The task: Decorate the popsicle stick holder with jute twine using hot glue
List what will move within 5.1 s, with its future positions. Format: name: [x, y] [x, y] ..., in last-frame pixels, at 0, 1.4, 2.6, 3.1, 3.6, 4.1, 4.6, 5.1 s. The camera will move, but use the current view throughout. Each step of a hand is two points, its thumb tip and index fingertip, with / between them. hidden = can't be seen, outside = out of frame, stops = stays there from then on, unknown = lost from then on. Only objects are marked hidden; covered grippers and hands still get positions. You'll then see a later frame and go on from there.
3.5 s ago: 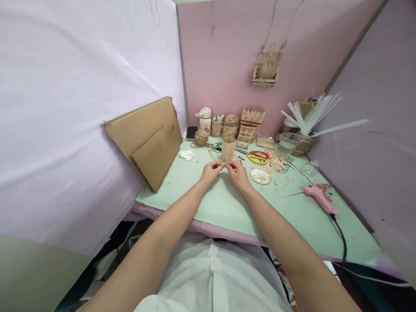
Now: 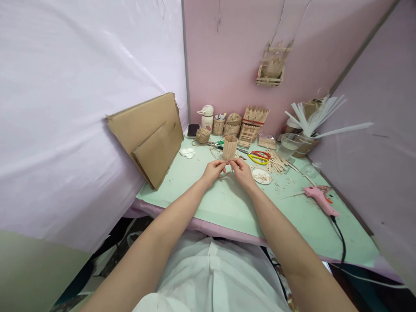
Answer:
left hand: [228, 163]/[229, 165] [235, 172]/[236, 174] [225, 167]/[229, 169] [227, 168]/[230, 169] [227, 169]/[229, 173] [228, 167]/[228, 169] [227, 166]/[227, 167] [226, 164]/[225, 165]

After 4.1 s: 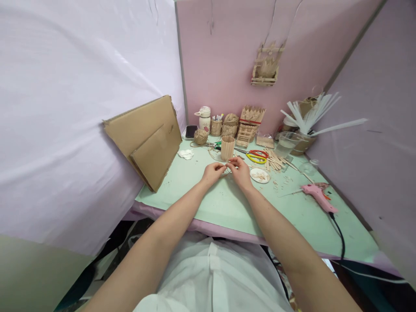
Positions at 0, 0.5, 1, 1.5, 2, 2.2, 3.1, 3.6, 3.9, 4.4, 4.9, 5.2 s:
right hand: [228, 163]/[229, 161] [228, 164]/[227, 161] [225, 164]/[228, 161] [227, 165]/[228, 165] [227, 164]/[225, 165] [227, 164]/[225, 165] [227, 166]/[226, 167] [225, 164]/[225, 165] [226, 164]/[226, 166] [235, 159]/[235, 162] [235, 157]/[233, 160] [229, 163]/[226, 160]

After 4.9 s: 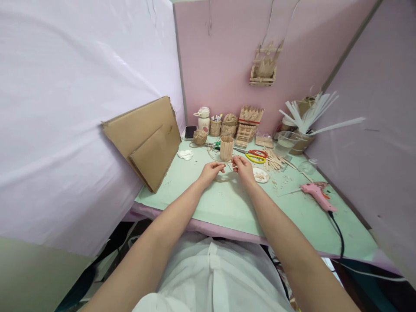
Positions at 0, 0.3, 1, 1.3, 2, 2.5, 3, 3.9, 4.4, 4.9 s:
right hand: [234, 156]/[232, 160] [228, 163]/[225, 160] [238, 160]/[236, 161] [239, 160]/[237, 161] [229, 165]/[226, 160] [225, 165]/[224, 166] [226, 162]/[228, 165] stops

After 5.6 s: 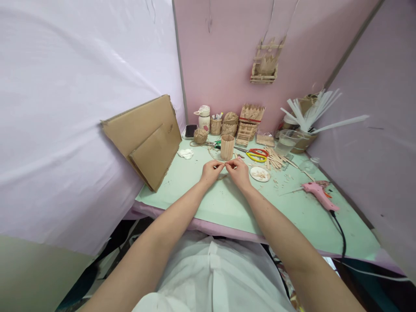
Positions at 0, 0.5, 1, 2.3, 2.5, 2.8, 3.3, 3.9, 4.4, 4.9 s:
right hand: [227, 163]/[226, 166] [225, 164]/[224, 166] [226, 163]/[227, 165] [229, 162]/[227, 164] [235, 159]/[234, 162] [239, 158]/[237, 159] [226, 166]/[221, 161] [228, 162]/[226, 164] stops

